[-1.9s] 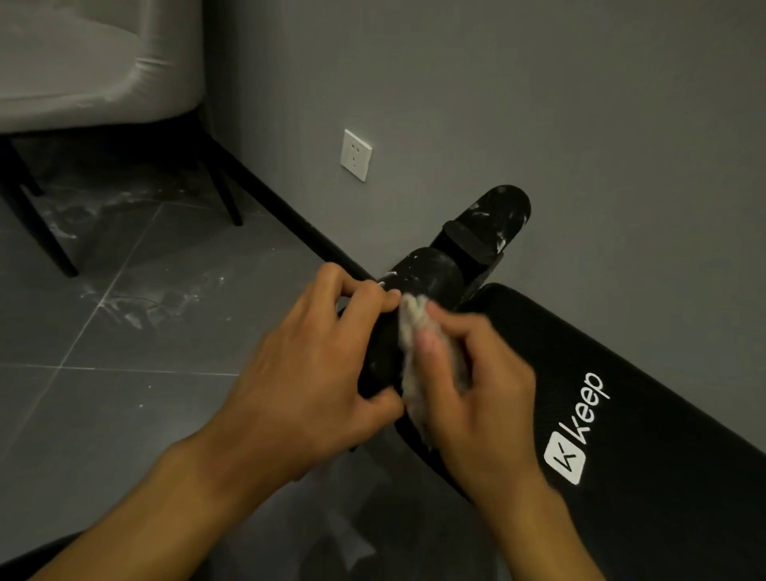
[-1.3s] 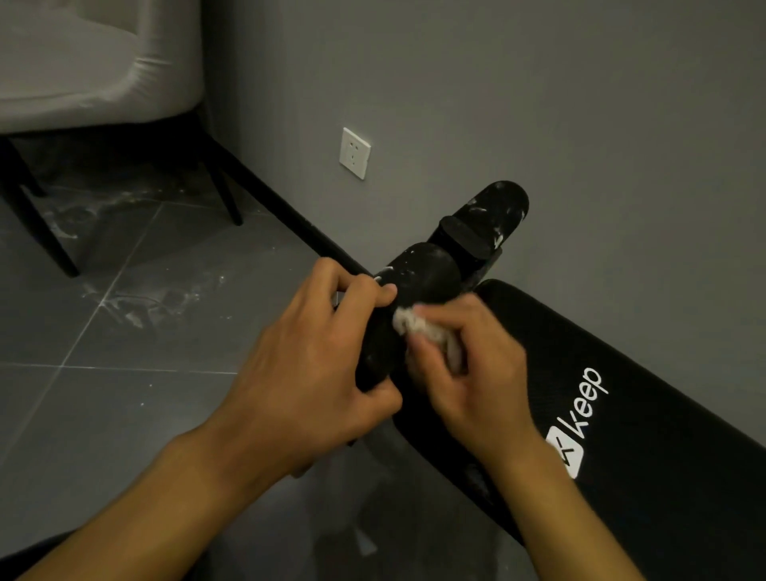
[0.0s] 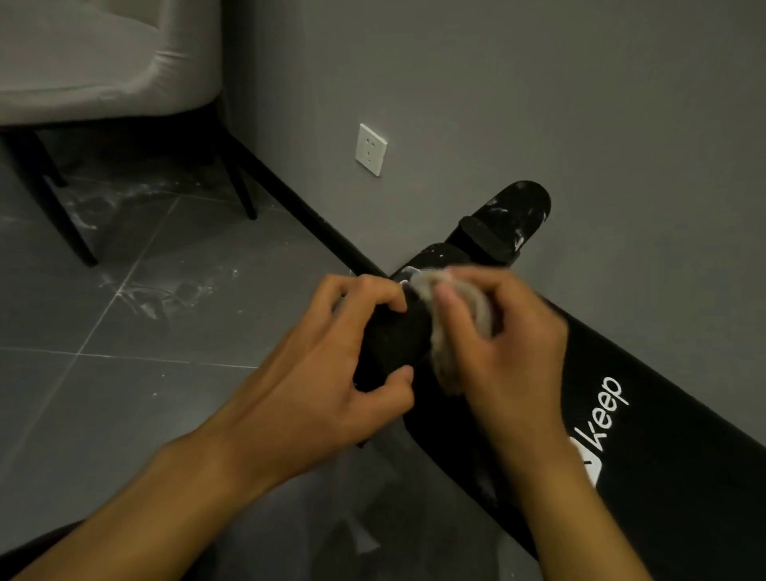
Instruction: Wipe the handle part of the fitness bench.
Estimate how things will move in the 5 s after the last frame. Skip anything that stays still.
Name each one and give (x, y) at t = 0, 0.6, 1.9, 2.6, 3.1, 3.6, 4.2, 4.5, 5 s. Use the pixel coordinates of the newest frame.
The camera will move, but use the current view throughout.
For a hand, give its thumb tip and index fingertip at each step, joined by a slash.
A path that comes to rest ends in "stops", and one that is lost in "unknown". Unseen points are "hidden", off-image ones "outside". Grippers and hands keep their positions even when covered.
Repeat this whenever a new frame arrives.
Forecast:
crumpled grey-white wiping cloth: (455, 317) (462, 318) (461, 311) (469, 295) (466, 297) (447, 302) (419, 346) (401, 381) (448, 320)
left hand: (424, 380)/(415, 317) (410, 393)/(411, 327) (396, 399)/(404, 326) (402, 399)/(405, 328) (408, 388)/(403, 317) (409, 388)/(392, 307) (418, 387)/(392, 305) (413, 389)/(388, 302) (415, 388)/(398, 311)
right hand: (439, 291)/(440, 273) (451, 286)/(440, 272) (446, 289)/(441, 276) (453, 265)/(451, 250) (449, 263)/(451, 251) (427, 272)/(422, 258) (393, 336)/(391, 313) (370, 372)/(361, 344) (427, 292)/(426, 275)

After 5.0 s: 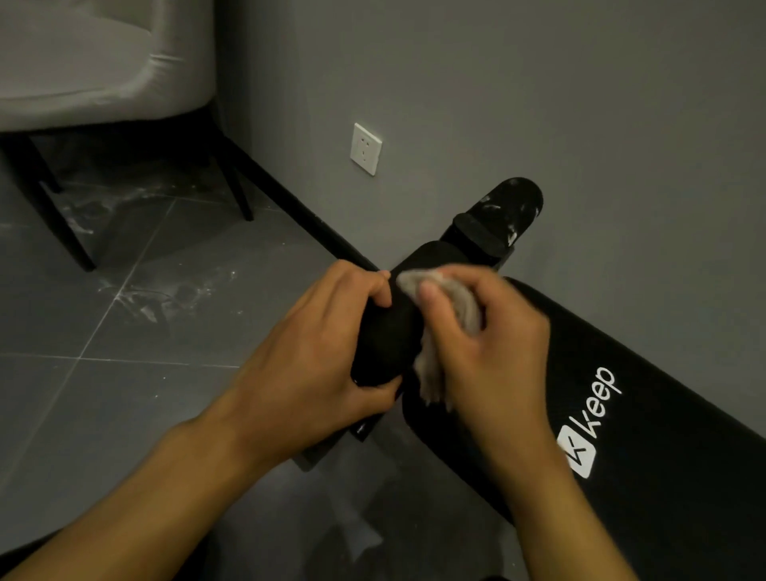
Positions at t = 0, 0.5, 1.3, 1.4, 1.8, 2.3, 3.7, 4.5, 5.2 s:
crumpled grey-white wiping cloth: (443, 314) (475, 293) (475, 294) (475, 273) (504, 288) (534, 232) (529, 234) (534, 232) (514, 260)
left hand: (413, 381)/(395, 306) (417, 373)/(404, 298) (409, 381)/(407, 290) (425, 372)/(424, 279) (474, 280)/(471, 210) (497, 268)/(509, 194) (503, 248)/(523, 204) (507, 249)/(522, 200) (507, 243)/(516, 200)
right hand: (422, 288)/(421, 272) (462, 260)/(461, 244) (456, 274)/(460, 258) (462, 256)/(463, 244) (509, 252)/(505, 242) (531, 218)/(533, 207) (538, 214)/(539, 210) (549, 207)/(551, 208) (511, 242)/(517, 237)

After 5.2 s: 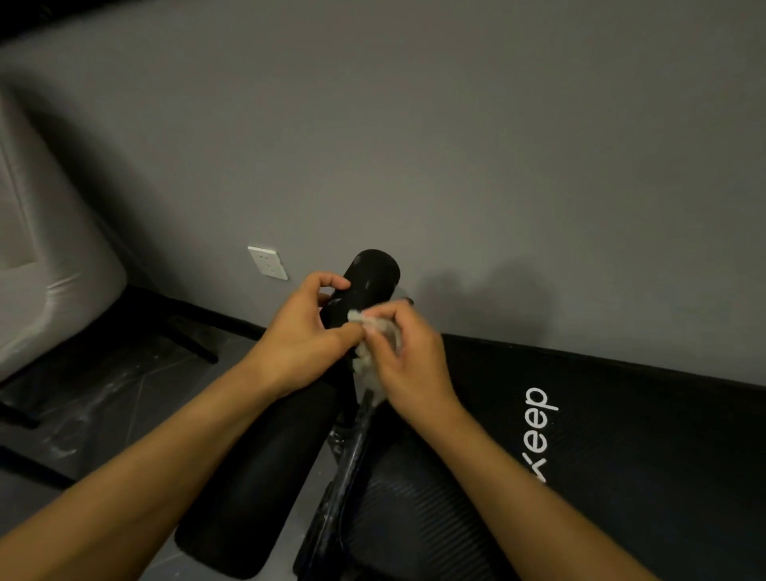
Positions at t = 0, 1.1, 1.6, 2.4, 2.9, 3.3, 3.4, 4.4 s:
crumpled grey-white wiping cloth: (373, 341) (379, 296) (374, 300) (383, 271) (373, 274) (383, 272) (379, 264) (369, 263)
left hand: (364, 326)/(355, 282) (357, 312)/(351, 278) (367, 327)/(352, 273) (361, 329)/(346, 273) (378, 317)/(349, 268) (380, 320)/(352, 270) (381, 319)/(354, 271) (370, 326)/(350, 272)
right hand: (364, 326)/(363, 321) (371, 286)/(365, 285) (356, 293)/(352, 289) (366, 250)/(366, 253) (357, 270)/(352, 271) (382, 262)/(391, 235) (372, 270)/(391, 226) (365, 270)/(358, 265)

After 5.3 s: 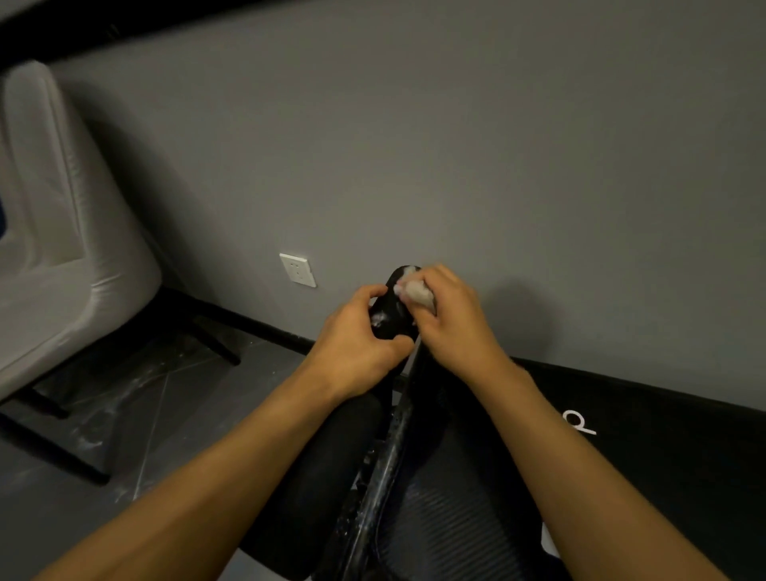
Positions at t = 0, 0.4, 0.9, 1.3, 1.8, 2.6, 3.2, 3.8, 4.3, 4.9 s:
crumpled grey-white wiping cloth: (416, 291) (419, 283) (417, 303) (429, 306) (425, 331) (411, 320) (409, 319) (419, 320) (426, 344) (422, 265)
left hand: (406, 340)/(389, 284) (410, 339)/(392, 284) (407, 340)/(391, 283) (426, 340)/(397, 280) (408, 345)/(384, 276) (419, 346)/(396, 289) (412, 344)/(391, 280) (392, 330)/(387, 309) (408, 337)/(387, 294) (407, 341)/(386, 291)
right hand: (404, 297)/(399, 295) (410, 285)/(403, 281) (405, 309)/(399, 304) (413, 303)/(413, 306) (401, 334)/(396, 327) (396, 325)/(380, 320) (399, 328)/(384, 315) (403, 310)/(392, 314) (404, 344)/(401, 334) (410, 263)/(421, 273)

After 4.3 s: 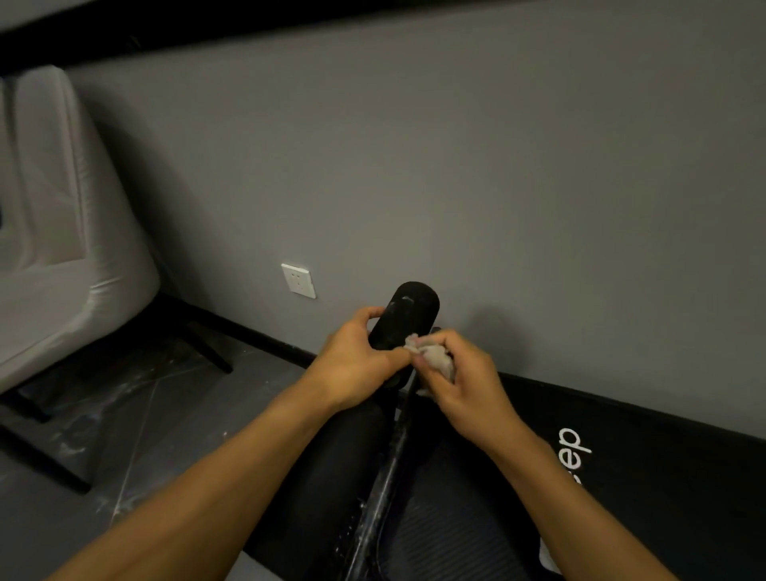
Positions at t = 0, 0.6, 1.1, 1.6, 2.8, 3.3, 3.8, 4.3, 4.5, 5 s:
crumpled grey-white wiping cloth: (432, 358) (428, 282) (420, 275) (419, 284) (426, 291) (438, 294) (428, 289) (417, 276) (419, 301) (432, 297)
left hand: (414, 351)/(394, 308) (412, 355)/(392, 305) (408, 350)/(394, 305) (409, 337)/(378, 308) (418, 357)/(389, 292) (421, 363)/(394, 298) (413, 359)/(392, 297) (416, 364)/(391, 289) (428, 355)/(392, 292) (413, 349)/(386, 297)
right hand: (410, 358)/(407, 348) (416, 279)/(426, 289) (411, 276)/(417, 275) (405, 284)/(411, 287) (408, 287)/(411, 285) (425, 287)/(422, 287) (411, 286)/(415, 294) (403, 277)/(407, 283) (405, 305)/(405, 309) (418, 297)/(416, 300)

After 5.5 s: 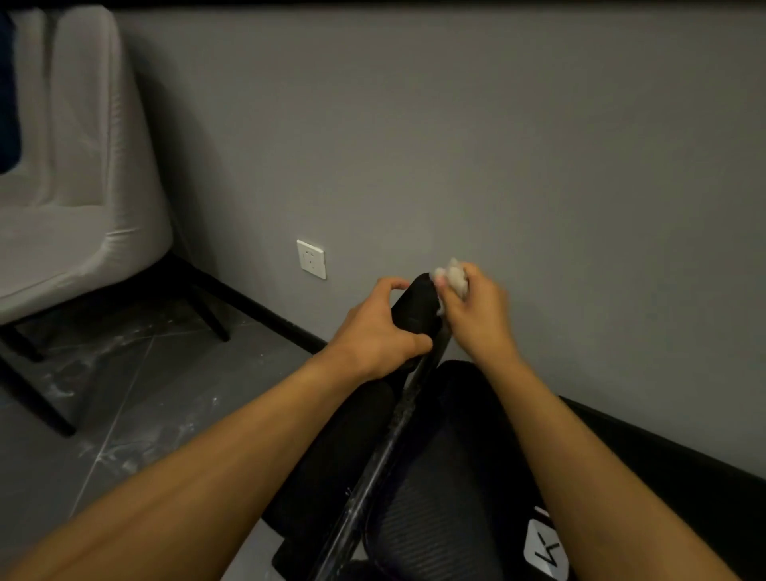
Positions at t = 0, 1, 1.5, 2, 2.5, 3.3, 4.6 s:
crumpled grey-white wiping cloth: (454, 280) (440, 310) (441, 380) (439, 303) (442, 298) (420, 335) (404, 336)
left hand: (426, 342)/(412, 282) (432, 334)/(423, 287) (419, 341)/(420, 287) (432, 350)/(400, 332) (429, 351)/(399, 319) (403, 416)/(369, 360) (404, 406)/(364, 379)
right hand: (437, 271)/(442, 287) (426, 308)/(421, 301) (423, 372)/(417, 369) (423, 297)/(423, 306) (430, 295)/(427, 303) (398, 337)/(393, 338) (383, 336)/(384, 340)

